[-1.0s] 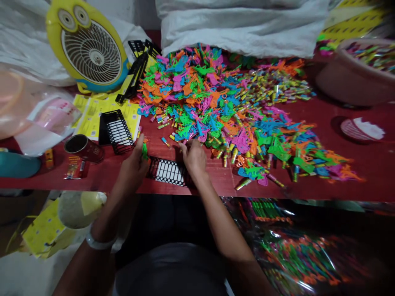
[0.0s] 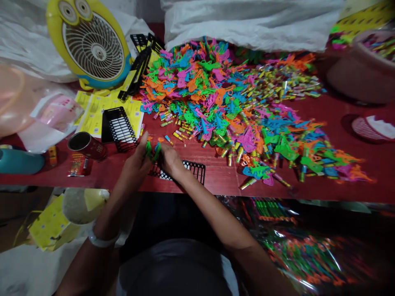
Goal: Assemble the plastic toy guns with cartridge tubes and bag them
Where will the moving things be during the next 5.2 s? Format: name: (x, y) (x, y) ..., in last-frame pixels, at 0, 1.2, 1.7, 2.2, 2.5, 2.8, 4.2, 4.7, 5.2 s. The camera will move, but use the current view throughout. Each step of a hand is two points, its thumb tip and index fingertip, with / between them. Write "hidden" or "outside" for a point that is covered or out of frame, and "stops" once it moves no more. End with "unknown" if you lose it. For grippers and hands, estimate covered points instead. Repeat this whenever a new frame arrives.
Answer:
black slotted plastic rack: (179, 171) (185, 165) stops
green and blue toy gun: hidden (222, 136) (174, 157) (160, 161) (156, 160) (165, 160) (157, 161) (157, 154) (156, 154)
left hand: (152, 157)/(147, 132) (154, 161)/(158, 144) (157, 163)/(160, 140) (157, 165)/(160, 139) (155, 164)/(158, 140) (156, 163)/(159, 138) (162, 163)/(158, 137) stops
right hand: (159, 154)/(153, 152) (230, 132)/(232, 134) (166, 170)/(166, 170) (162, 176)/(156, 173) (160, 176)/(154, 173) (162, 173)/(159, 172) (162, 174)/(153, 168) unknown

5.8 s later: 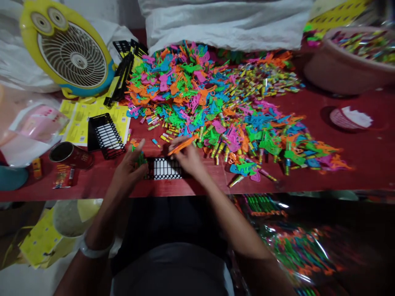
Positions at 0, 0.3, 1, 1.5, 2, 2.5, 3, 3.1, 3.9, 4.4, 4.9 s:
orange toy gun: (182, 146) (157, 151) (146, 156) (146, 156) (148, 157) (146, 160) (145, 160) (145, 158) hidden hidden hidden
pink and blue toy gun: hidden hidden (186, 137) (189, 138) (178, 141) (165, 159) (151, 167) (150, 167) (146, 163) (146, 164) (151, 163)
blue and green toy gun: hidden hidden hidden hidden hidden hidden hidden hidden hidden (206, 124) (167, 148)
left hand: (148, 164)/(145, 140) (147, 166)/(147, 141) (148, 166)/(150, 144) (147, 164)/(148, 142) (146, 161)/(151, 151) (144, 167)/(153, 142) stops
right hand: (176, 147)/(172, 143) (152, 159)/(145, 156) (153, 155)/(149, 157) (195, 145)/(196, 144) (175, 153)/(176, 151) (158, 173)/(157, 169) (154, 176)/(147, 176) (154, 176)/(147, 175) (206, 119)/(203, 110) (202, 128)/(204, 126) (156, 155)/(155, 150)

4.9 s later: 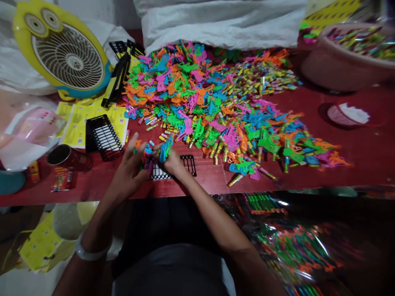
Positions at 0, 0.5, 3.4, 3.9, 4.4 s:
small pink basket of white pieces: (348, 115) (348, 115) (389, 101) outside outside
blue and green toy gun: (166, 149) (150, 156) hidden hidden hidden
right hand: (155, 155)/(154, 150) (150, 156)/(145, 154) (341, 117)/(346, 109) outside/(393, 142) (353, 129)/(354, 123)

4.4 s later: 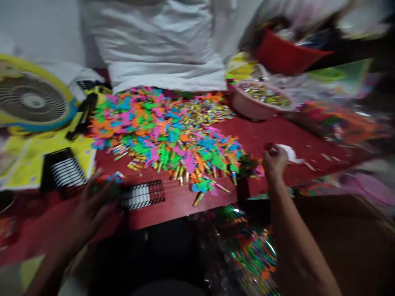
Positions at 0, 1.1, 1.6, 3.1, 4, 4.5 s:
small pink basket of white pieces: (283, 154) (270, 162) stops
right hand: (262, 150)/(262, 145) (150, 164)/(150, 156) (173, 147)/(180, 146) (125, 208)/(121, 209) (159, 166)/(163, 170) (147, 179)/(151, 177)

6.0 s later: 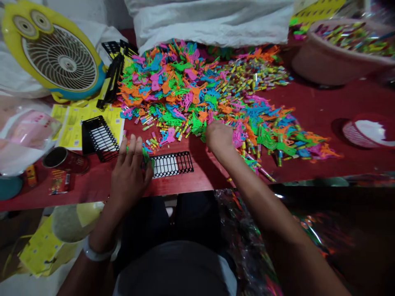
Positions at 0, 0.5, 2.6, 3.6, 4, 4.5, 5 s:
green toy gun: hidden (239, 126) (151, 158) (150, 158) (151, 158) hidden hidden
pink and green toy gun: hidden hidden hidden (205, 121) (173, 159) (154, 159) (153, 163)
left hand: (151, 163)/(146, 138) (150, 163)/(147, 138) (148, 166)/(144, 138) (146, 165)/(154, 147) (146, 165)/(155, 145) (147, 165)/(153, 143) (159, 173)/(158, 159)
right hand: (208, 130)/(210, 127) (235, 127)/(230, 129) (148, 160)/(145, 154) (199, 138)/(198, 137) (163, 172)/(164, 170) (161, 177)/(155, 175) unknown

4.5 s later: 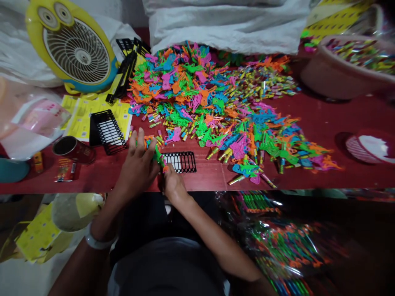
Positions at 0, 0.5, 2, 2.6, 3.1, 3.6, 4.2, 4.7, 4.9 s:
pink and green toy gun: hidden hidden (168, 145) (162, 150) (161, 149) hidden hidden hidden hidden
pink toy gun: hidden hidden hidden (240, 148) (230, 147) (185, 158) (167, 161) (173, 158) (173, 160)
blue toy gun: hidden hidden hidden hidden hidden (235, 151) (235, 151) (235, 148) (219, 136)
left hand: (153, 160)/(161, 139) (164, 169)/(164, 155) (160, 164)/(161, 161) (162, 165)/(168, 157) (161, 163)/(164, 159) (161, 164)/(165, 159) (164, 170)/(170, 152) (166, 165)/(164, 161) (163, 165)/(163, 161)

